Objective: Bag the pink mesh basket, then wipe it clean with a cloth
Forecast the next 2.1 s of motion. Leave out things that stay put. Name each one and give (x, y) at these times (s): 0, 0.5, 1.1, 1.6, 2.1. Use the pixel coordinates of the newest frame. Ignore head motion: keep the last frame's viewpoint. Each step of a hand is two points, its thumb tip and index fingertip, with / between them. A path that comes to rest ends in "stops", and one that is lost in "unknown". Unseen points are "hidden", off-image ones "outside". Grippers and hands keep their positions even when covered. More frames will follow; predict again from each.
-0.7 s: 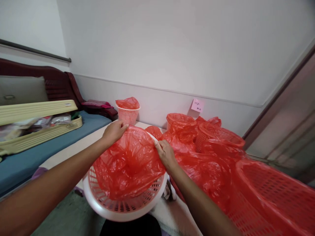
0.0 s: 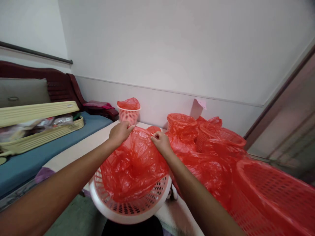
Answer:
right hand: (152, 137)/(153, 140) (158, 135)/(157, 134) (160, 135)/(158, 135) (158, 135)/(154, 135) (153, 137)/(154, 139)

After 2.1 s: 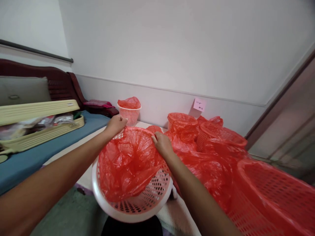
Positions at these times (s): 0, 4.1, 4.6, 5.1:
pink mesh basket: (132, 184) (131, 168) (129, 168) (127, 168)
red plastic bag: (131, 163) (131, 155) (131, 147) (129, 145)
right hand: (153, 136)/(154, 138) (157, 143)/(156, 143) (156, 143)/(156, 144) (157, 145)/(155, 147)

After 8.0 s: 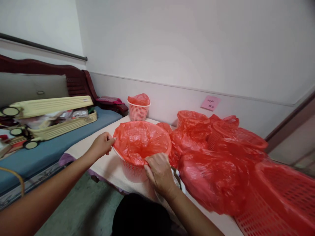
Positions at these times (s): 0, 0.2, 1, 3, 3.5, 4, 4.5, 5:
right hand: (146, 164)/(145, 162) (145, 164)/(145, 161) (150, 164)/(145, 156) (167, 161)/(168, 163) (161, 165)/(164, 162) (162, 165)/(163, 165) (156, 167)/(156, 170) (156, 167)/(155, 170)

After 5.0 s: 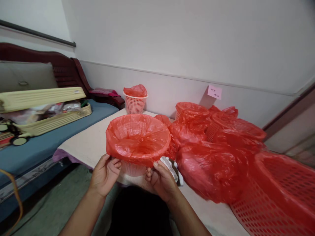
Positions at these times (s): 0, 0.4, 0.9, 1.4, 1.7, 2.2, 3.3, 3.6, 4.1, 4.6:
red plastic bag: (138, 139) (138, 139) (137, 140) (137, 140) (138, 140) (138, 141) (139, 139) (140, 138) (139, 138) (134, 144)
right hand: (154, 161)/(152, 164) (153, 162)/(152, 165) (152, 162)/(151, 165) (152, 163)/(151, 166) (151, 163)/(150, 166) (148, 168)/(146, 166) (171, 153)/(173, 155) (175, 145)/(177, 146) (172, 144)/(174, 143) (168, 153)/(168, 152)

